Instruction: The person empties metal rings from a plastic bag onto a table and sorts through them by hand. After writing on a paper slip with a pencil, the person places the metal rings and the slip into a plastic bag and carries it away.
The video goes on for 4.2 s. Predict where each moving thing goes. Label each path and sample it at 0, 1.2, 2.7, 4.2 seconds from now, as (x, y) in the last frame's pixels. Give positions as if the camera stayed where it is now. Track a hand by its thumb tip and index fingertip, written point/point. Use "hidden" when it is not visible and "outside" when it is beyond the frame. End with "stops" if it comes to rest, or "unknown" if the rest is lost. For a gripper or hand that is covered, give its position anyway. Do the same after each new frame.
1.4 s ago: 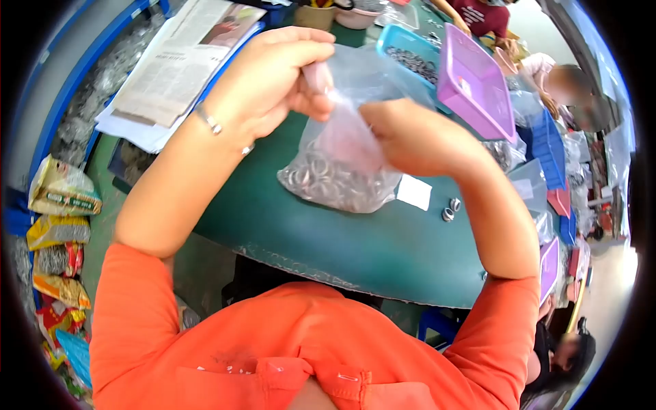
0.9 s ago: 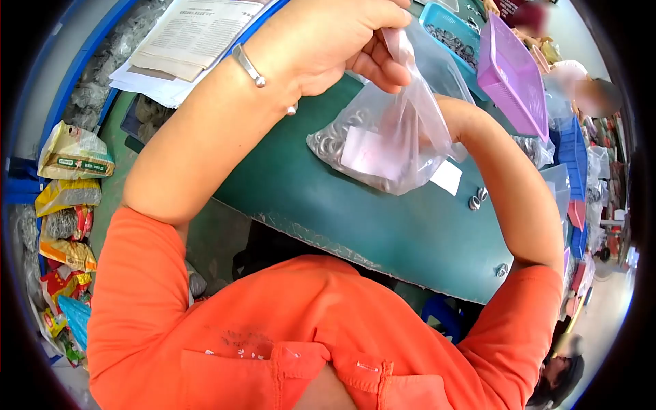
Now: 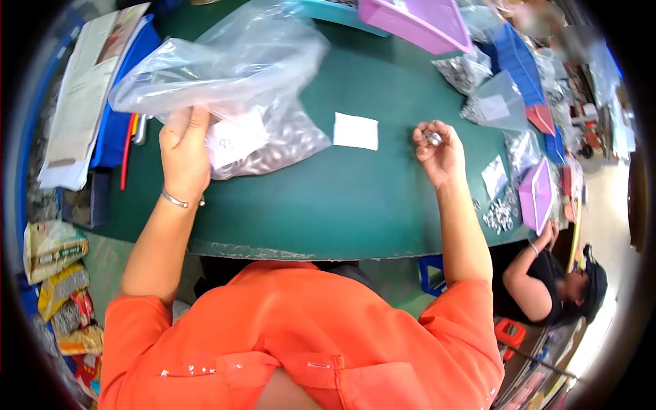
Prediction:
clear plastic bag of metal rings: (241, 102) (106, 366) hidden hidden
white paper slip with writing: (238, 138) (117, 368) hidden hidden
left hand: (205, 112)/(213, 99) (101, 390)/(100, 383) unknown
right hand: (429, 122)/(427, 124) (186, 68)/(202, 61) unknown

